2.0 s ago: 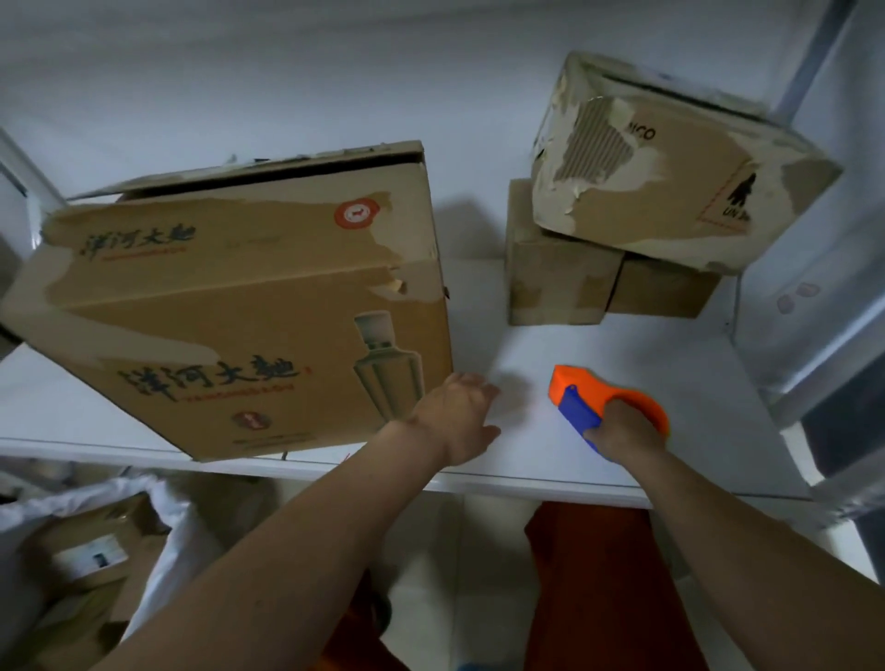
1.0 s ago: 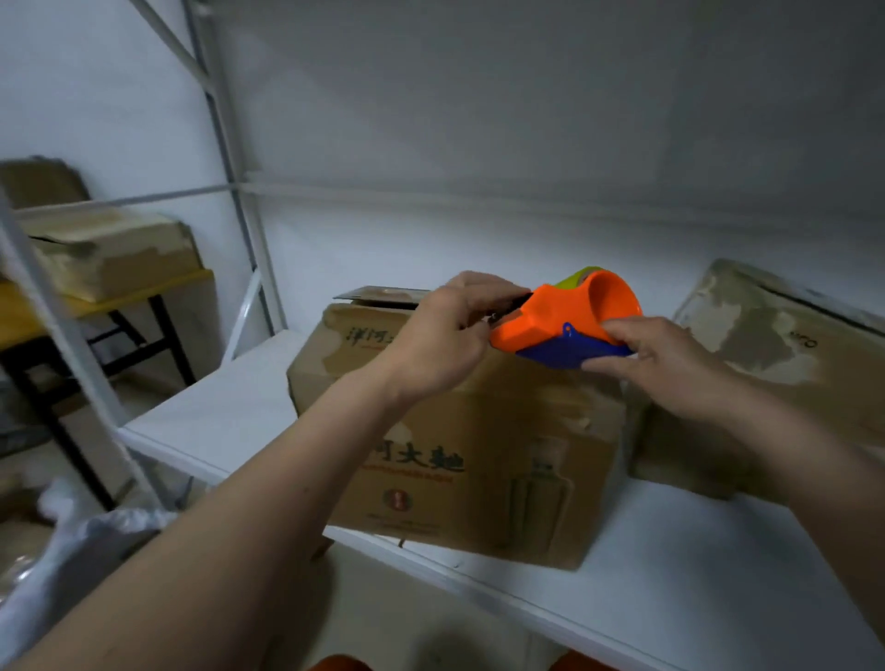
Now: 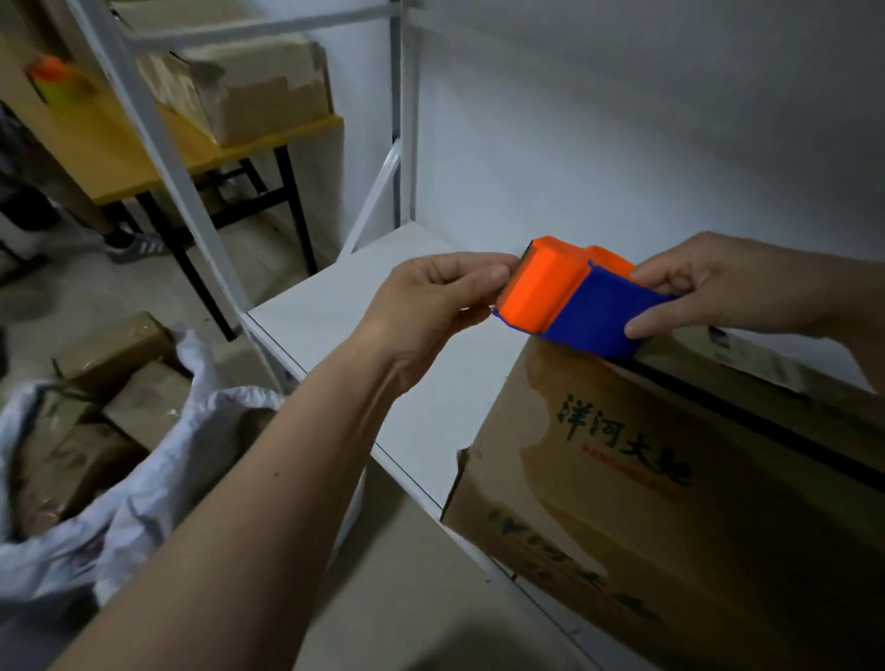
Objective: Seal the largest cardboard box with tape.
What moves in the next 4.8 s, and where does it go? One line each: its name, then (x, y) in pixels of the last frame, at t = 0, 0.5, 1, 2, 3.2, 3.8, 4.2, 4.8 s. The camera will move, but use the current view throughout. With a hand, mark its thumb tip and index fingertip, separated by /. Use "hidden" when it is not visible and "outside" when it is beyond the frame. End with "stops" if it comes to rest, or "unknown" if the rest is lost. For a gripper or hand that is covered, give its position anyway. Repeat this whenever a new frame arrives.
orange and blue tape dispenser: (581, 300) (561, 310) (588, 327) (696, 340) (676, 357) (678, 361) (673, 363) (682, 368)
left hand: (502, 280)/(521, 270) (459, 263)/(471, 281) (472, 316)/(482, 307) (497, 297)/(491, 312) (484, 302)/(487, 317) (520, 351)/(521, 367) (496, 347)/(503, 365) (594, 421)/(546, 330)
right hand: (629, 333)/(593, 319) (612, 329)/(568, 340) (599, 289)/(612, 368) (719, 307)/(699, 357) (654, 344)/(670, 367) (679, 336)/(682, 366) (666, 332)/(673, 367) (671, 342)/(691, 372)

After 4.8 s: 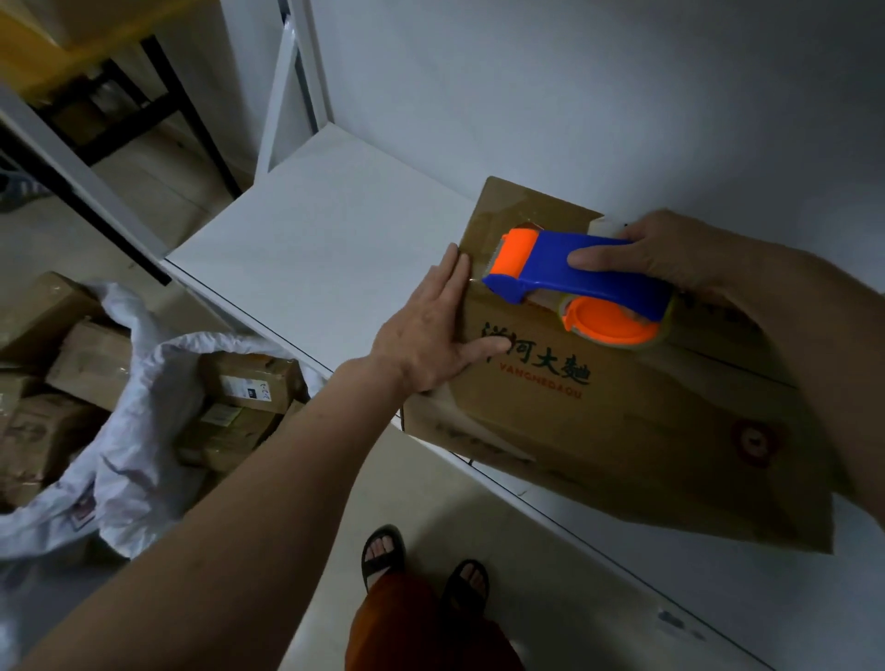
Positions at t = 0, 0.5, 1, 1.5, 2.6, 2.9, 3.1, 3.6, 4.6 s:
large printed cardboard box: (622, 374) (623, 371) (628, 367) (629, 367) (610, 358) (605, 355) (595, 356) (596, 362) (599, 367)
orange and blue tape dispenser: (581, 281) (615, 298) (682, 321) (691, 317) (743, 345) (744, 346) (754, 346) (854, 382) outside
left hand: (509, 338)/(464, 251) (503, 327)/(468, 254) (584, 398)/(528, 267) (551, 386)/(496, 259) (653, 406)/(604, 295) (668, 402)/(607, 292) (682, 405)/(608, 293) (697, 413)/(637, 302) outside/(729, 362)
right hand: (567, 259)/(592, 282) (603, 278)/(636, 302) (663, 294)/(692, 316) (662, 296)/(704, 313) (731, 324)/(744, 328) (734, 323)/(745, 328) (738, 326)/(761, 347) (844, 375)/(863, 373) outside

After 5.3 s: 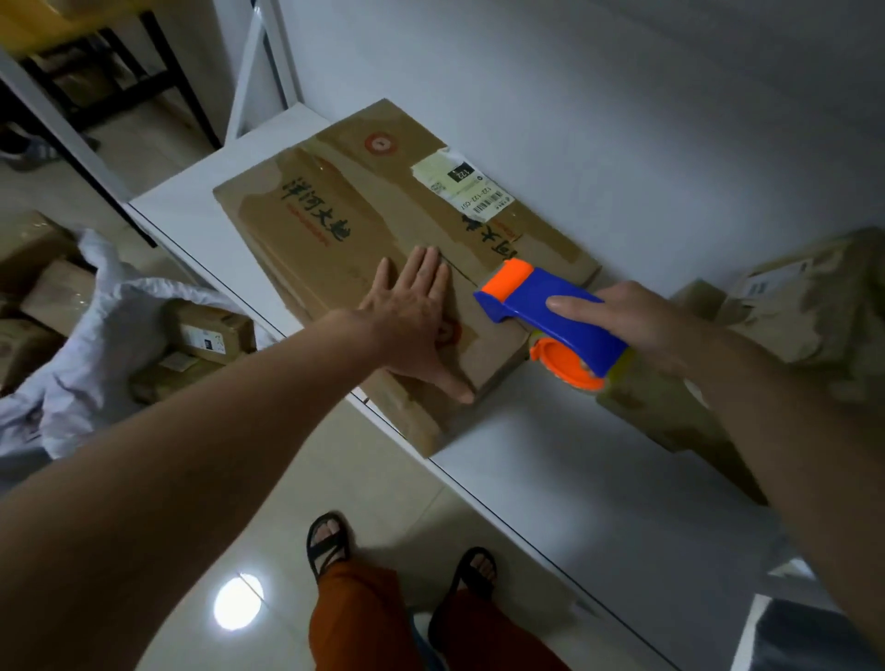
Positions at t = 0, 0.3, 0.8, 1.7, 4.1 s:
large printed cardboard box: (401, 256) (381, 245) (386, 245) (394, 255) (388, 253)
orange and blue tape dispenser: (553, 318) (516, 315) (530, 344) (597, 416) (514, 440)
left hand: (474, 395)/(446, 256) (446, 383)/(432, 244) (456, 379)/(445, 249) (451, 374)/(472, 266) (472, 319)/(499, 277)
right hand: (546, 306)/(566, 334) (508, 299)/(519, 328) (530, 332)/(534, 363) (598, 398)/(612, 445) (504, 438)/(504, 413)

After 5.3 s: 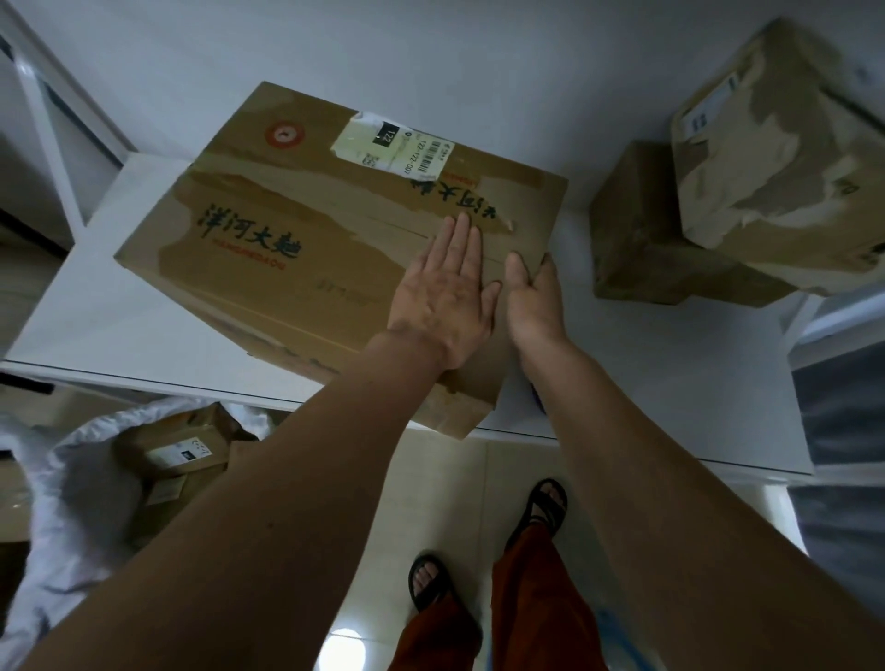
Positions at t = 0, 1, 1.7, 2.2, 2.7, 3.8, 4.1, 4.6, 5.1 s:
large printed cardboard box: (357, 249) (351, 246) (345, 257) (340, 283) (339, 283) (339, 283) (340, 280) (331, 284) (302, 275)
left hand: (494, 272)/(472, 218) (392, 250)/(377, 195) (372, 256)/(347, 202) (342, 290)/(346, 235) (223, 274)/(161, 214) (209, 264)/(170, 205) (221, 260)/(172, 208) (570, 394)/(457, 290) (404, 469)/(402, 313)
right hand: (511, 256)/(531, 248) (406, 290)/(454, 250) (399, 287)/(472, 244) (379, 288)/(411, 236) (334, 290)/(387, 241) (269, 295)/(306, 230) (409, 293)/(474, 237) (536, 279)/(528, 266) (466, 252)/(512, 215)

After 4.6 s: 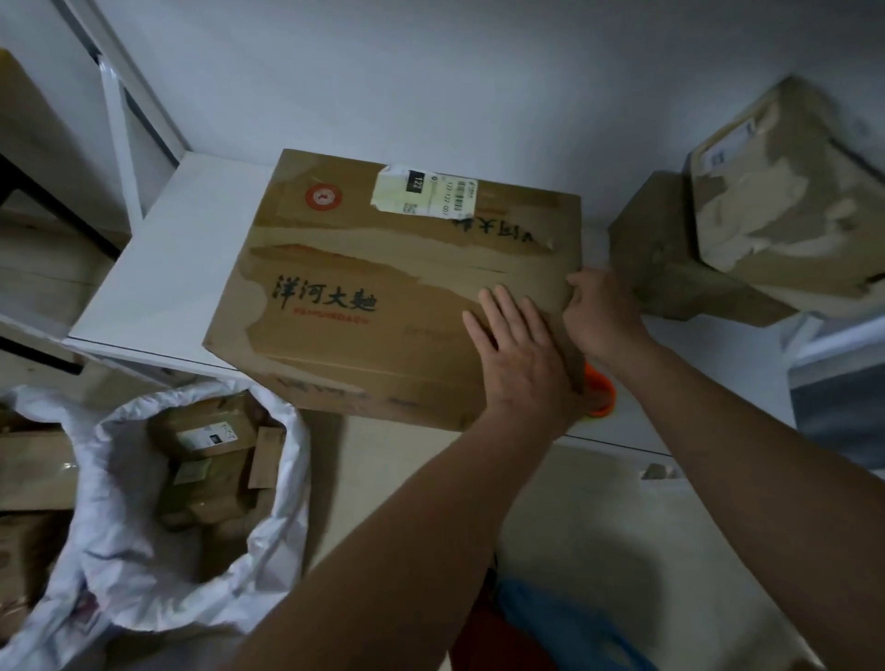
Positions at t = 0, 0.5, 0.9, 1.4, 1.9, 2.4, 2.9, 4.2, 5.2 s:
large printed cardboard box: (408, 284) (388, 274) (380, 257) (378, 248) stops
orange and blue tape dispenser: (596, 387) (596, 387) (596, 387) (596, 387) (583, 374) (580, 376) (562, 366) (447, 420) (293, 373)
left hand: (610, 387)/(515, 294) (465, 444)/(469, 312) (332, 364)/(382, 300) (424, 365)/(445, 298) (502, 375)/(506, 359) (505, 355)/(510, 365) (541, 394)/(522, 372) (376, 347)/(388, 337) (210, 351)/(216, 368)
right hand: (582, 289)/(573, 278) (523, 263)/(561, 233) (499, 298)/(525, 303) (498, 320)/(504, 334) (553, 394)/(574, 379) (554, 402)/(574, 373) (565, 397)/(570, 413) (478, 425)/(460, 419) (288, 376)/(331, 376)

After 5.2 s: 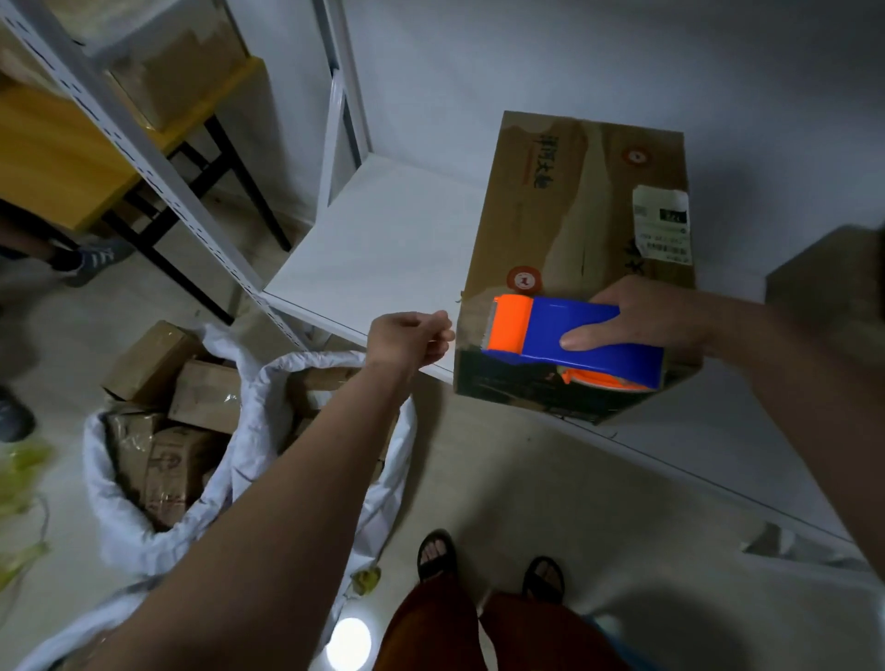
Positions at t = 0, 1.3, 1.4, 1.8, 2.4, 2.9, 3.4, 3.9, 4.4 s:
orange and blue tape dispenser: (574, 342) (564, 333) (567, 334) (567, 335) (626, 352) (630, 354) (688, 359) (693, 360) (784, 377)
left hand: (443, 318)/(449, 332) (429, 331)/(424, 320) (439, 326)/(447, 298) (488, 318)/(487, 306) (478, 327)/(480, 303) (505, 377)/(526, 314) (496, 375)/(525, 313) (563, 385)/(581, 321) (562, 386)/(576, 322)
right hand: (560, 345)/(573, 355) (527, 328)/(565, 343) (527, 329)/(564, 344) (525, 328)/(567, 345) (595, 352)/(618, 361) (590, 357)/(622, 358) (643, 352)/(673, 361) (641, 355)/(672, 359) (731, 371)/(766, 380)

